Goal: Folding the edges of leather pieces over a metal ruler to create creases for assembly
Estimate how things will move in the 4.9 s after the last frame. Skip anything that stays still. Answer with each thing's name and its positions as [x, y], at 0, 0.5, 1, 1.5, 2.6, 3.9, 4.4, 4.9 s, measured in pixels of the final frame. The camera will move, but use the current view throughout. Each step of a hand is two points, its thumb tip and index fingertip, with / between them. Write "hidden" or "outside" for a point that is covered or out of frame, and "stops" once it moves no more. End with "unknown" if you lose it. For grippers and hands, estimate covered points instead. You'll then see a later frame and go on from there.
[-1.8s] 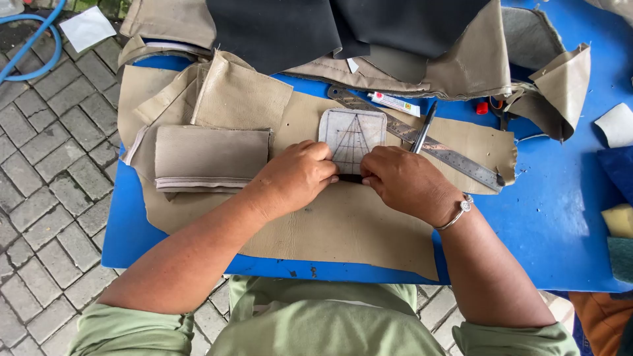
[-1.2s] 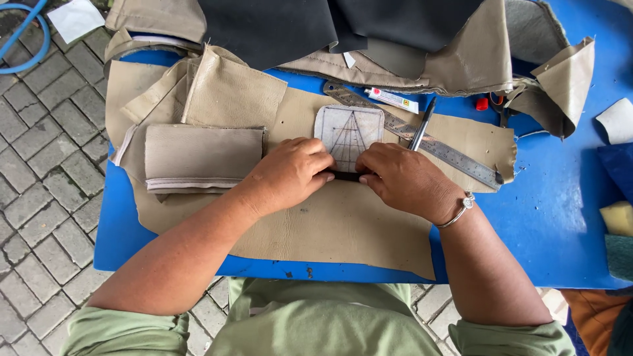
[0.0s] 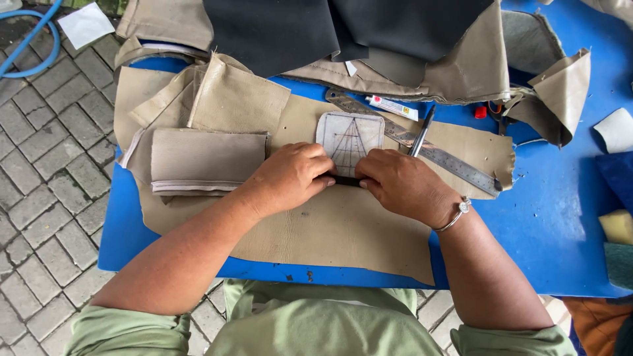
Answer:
small black leather piece with triangle drawn on its pale back: [349, 147] [349, 146] [349, 145] [349, 144] [350, 146] [353, 138] [354, 134] [356, 131]
left hand: [330, 182]/[330, 171] [333, 179]/[330, 171] [331, 180]/[324, 174] [327, 171]/[323, 166] [329, 171]/[332, 169] [332, 159]/[339, 157] [332, 154]/[337, 154] [332, 148]/[340, 142]
right hand: [364, 184]/[362, 179] [363, 184]/[370, 179] [365, 179]/[367, 170] [367, 169]/[371, 166] [362, 178]/[369, 175] [363, 162]/[364, 158] [365, 154]/[367, 153] [360, 156]/[363, 145]

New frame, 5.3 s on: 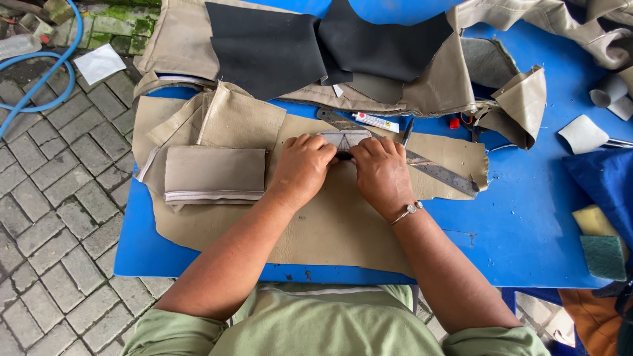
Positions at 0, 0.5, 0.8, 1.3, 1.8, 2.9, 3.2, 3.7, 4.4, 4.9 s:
small black leather piece with triangle drawn on its pale back: [343, 144] [344, 143] [343, 145] [344, 148] [344, 147] [343, 166] [342, 171] [338, 180] [346, 177] [347, 177]
left hand: [326, 160]/[331, 155] [327, 155]/[328, 153] [326, 155]/[326, 157] [327, 150]/[331, 145] [330, 152]/[329, 147] [331, 196]/[331, 198] [325, 204]/[330, 202] [323, 221]/[329, 218] [318, 205]/[323, 209] [320, 210]/[323, 207]
right hand: [353, 161]/[356, 154] [351, 156]/[355, 148] [356, 155]/[357, 151] [358, 156]/[359, 151] [361, 157]/[357, 146] [353, 200]/[346, 195] [353, 213]/[351, 206] [352, 225]/[346, 223] [360, 214]/[351, 206] [357, 218]/[353, 212]

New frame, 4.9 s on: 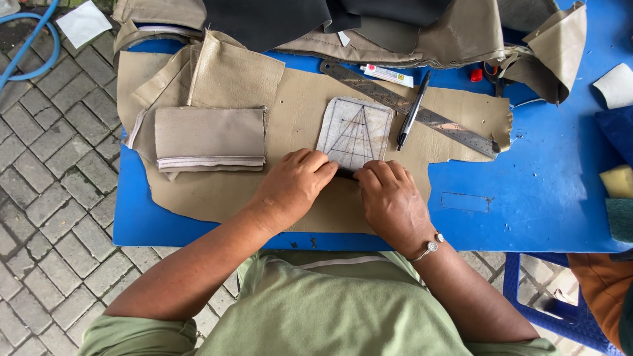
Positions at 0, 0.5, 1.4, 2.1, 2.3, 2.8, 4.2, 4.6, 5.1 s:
small black leather piece with triangle drawn on its pale back: [354, 137] [356, 137] [348, 138] [347, 118] [349, 126] [350, 122] stops
left hand: [324, 175]/[328, 171] [323, 172]/[332, 168] [326, 180]/[328, 174] [334, 150]/[335, 150] [325, 163]/[328, 163] [324, 156]/[332, 150] [329, 152]/[331, 149] stops
right hand: [365, 183]/[361, 176] [366, 180]/[360, 173] [367, 182]/[361, 178] [367, 155]/[366, 155] [363, 165]/[361, 154] [363, 163]/[362, 158] [362, 154]/[365, 151] [363, 156]/[368, 148] [363, 155]/[366, 153]

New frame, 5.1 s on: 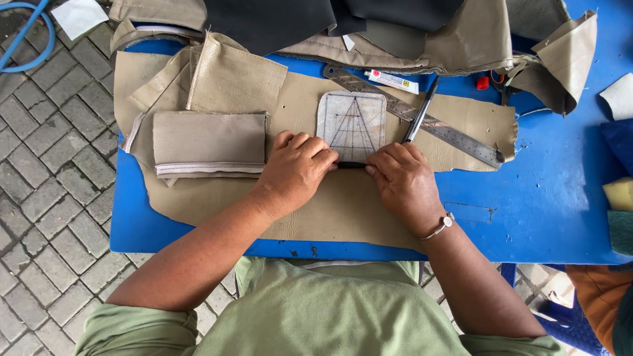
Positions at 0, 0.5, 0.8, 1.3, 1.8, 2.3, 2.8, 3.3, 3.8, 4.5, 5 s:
left hand: [333, 164]/[330, 159] [331, 161]/[329, 157] [337, 171]/[334, 159] [334, 157]/[331, 157] [331, 152]/[332, 150] [335, 156]/[332, 147] [331, 143]/[330, 143] [333, 146]/[330, 140] [328, 138]/[329, 138] [328, 135]/[333, 134] [331, 135]/[332, 132]
right hand: [366, 165]/[369, 163] [367, 166]/[367, 161] [363, 169]/[368, 160] [364, 158]/[371, 159] [365, 155]/[368, 158] [364, 156]/[371, 155] [364, 151]/[369, 145] [366, 153]/[372, 142] [367, 143]/[375, 141] [370, 143]/[376, 140] [365, 144]/[373, 136]

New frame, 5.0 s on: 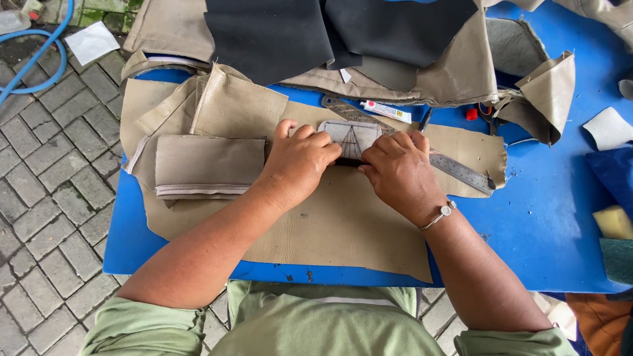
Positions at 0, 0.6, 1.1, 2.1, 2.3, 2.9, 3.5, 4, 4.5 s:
left hand: [328, 160]/[330, 157] [329, 159]/[326, 155] [327, 150]/[327, 154] [329, 147]/[332, 147] [332, 143]/[331, 143] [332, 142]/[332, 142] [334, 144]/[326, 148] [334, 149]/[330, 142] [333, 145]/[326, 139]
right hand: [361, 168]/[368, 161] [361, 159]/[369, 158] [360, 168]/[363, 156] [357, 157]/[364, 149] [361, 149]/[365, 146] stops

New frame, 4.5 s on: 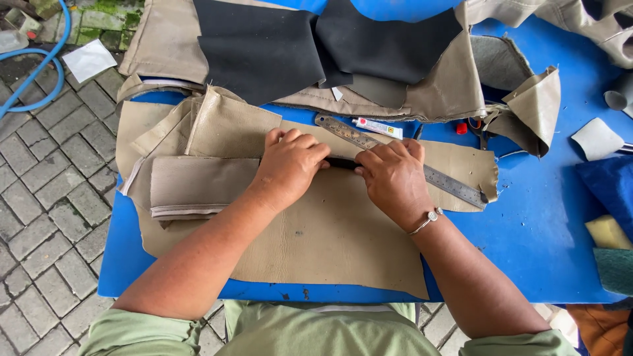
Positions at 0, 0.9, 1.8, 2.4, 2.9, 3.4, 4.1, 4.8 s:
small black leather piece with triangle drawn on its pale back: [342, 163] [341, 167] [341, 161] [343, 161] [340, 165] [342, 171] [337, 177] [338, 190]
left hand: [326, 163]/[320, 157] [325, 166]/[318, 163] [324, 160]/[324, 148] [319, 166]/[322, 160] [321, 173]/[323, 172] [326, 190]/[324, 188] [326, 212]/[327, 211] [324, 244]/[332, 227]
right hand: [354, 170]/[362, 162] [355, 169]/[362, 163] [360, 164]/[361, 156] [358, 164]/[356, 156] [359, 175]/[356, 177] [356, 190]/[353, 191] [352, 214]/[345, 209] [354, 245]/[342, 226]

